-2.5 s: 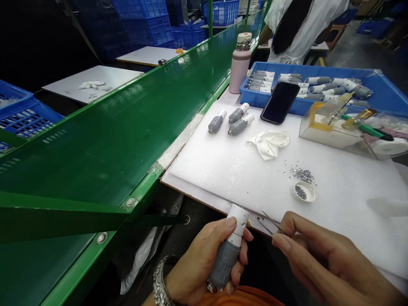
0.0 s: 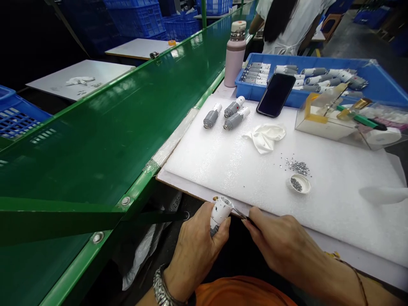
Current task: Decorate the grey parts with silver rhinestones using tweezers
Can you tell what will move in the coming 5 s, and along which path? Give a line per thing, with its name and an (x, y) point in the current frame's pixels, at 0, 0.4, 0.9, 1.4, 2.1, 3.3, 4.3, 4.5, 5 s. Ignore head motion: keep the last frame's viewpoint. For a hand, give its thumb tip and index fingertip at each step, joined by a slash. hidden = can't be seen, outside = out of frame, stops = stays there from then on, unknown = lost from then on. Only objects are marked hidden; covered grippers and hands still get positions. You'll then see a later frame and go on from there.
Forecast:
grey and white cylindrical part: (219, 218) (217, 214) (218, 240) (225, 232) (219, 216) (214, 214) (214, 246) (216, 244) (217, 243)
black metal tweezers: (252, 223) (256, 219) (276, 223) (267, 223) (254, 221) (266, 230) (264, 226) stops
left hand: (223, 217)/(222, 217) (223, 212)/(222, 214) (225, 207)/(241, 226) (234, 210)/(241, 224) (225, 215)/(226, 215) (221, 211)/(220, 213) (217, 209)/(238, 231) stops
right hand: (240, 227)/(253, 234) (240, 211)/(251, 229) (260, 225)/(273, 246) (251, 222)/(261, 244) (242, 225)/(252, 233) (239, 206)/(241, 226) (249, 226)/(260, 248) (245, 226)/(256, 246) (243, 224)/(256, 242)

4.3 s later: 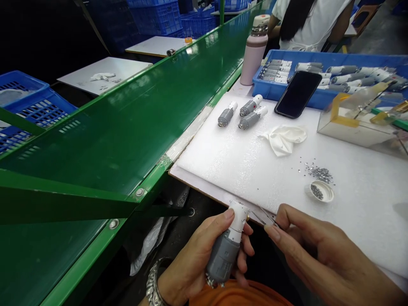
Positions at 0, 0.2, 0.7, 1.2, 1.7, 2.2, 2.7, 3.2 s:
grey and white cylindrical part: (228, 245) (230, 244) (231, 243) (231, 244) (231, 238) (227, 219) (228, 217) (207, 210)
black metal tweezers: (284, 231) (281, 231) (279, 231) (281, 229) (277, 230) (262, 225) (262, 224) (325, 226)
left hand: (232, 208)/(253, 234) (235, 209)/(253, 233) (235, 208)/(251, 233) (234, 208)/(251, 233) (238, 211)/(247, 233) (236, 216)/(236, 223) (237, 215)/(235, 220) (221, 195)/(223, 211)
right hand: (268, 230)/(277, 254) (263, 229)/(273, 251) (260, 227)/(273, 247) (267, 224)/(276, 247) (260, 230)/(272, 252) (255, 225)/(262, 238) (252, 226)/(263, 237) (300, 213)/(305, 242)

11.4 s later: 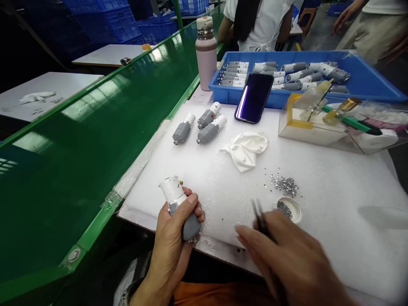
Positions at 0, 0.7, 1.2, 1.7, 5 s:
grey and white cylindrical part: (181, 209) (209, 224) (232, 229) (248, 239) (245, 239)
black metal tweezers: (268, 242) (282, 204) (340, 233) outside hidden
left hand: (198, 193)/(193, 192) (224, 209)/(226, 213) (245, 207)/(254, 222) (263, 224)/(264, 227) (265, 226)/(260, 220)
right hand: (251, 233)/(237, 238) (262, 185)/(261, 189) unknown

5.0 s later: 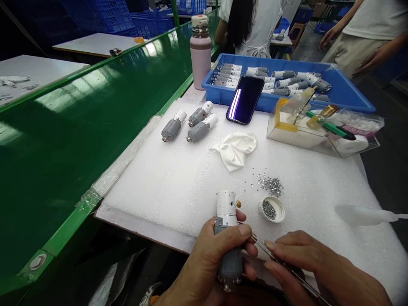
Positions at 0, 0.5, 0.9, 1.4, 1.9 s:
grey and white cylindrical part: (228, 239) (232, 242) (239, 245) stops
left hand: (249, 225)/(245, 219) (246, 223)/(253, 236) (254, 232)/(250, 232) (255, 235)/(251, 231) (261, 237)/(251, 236)

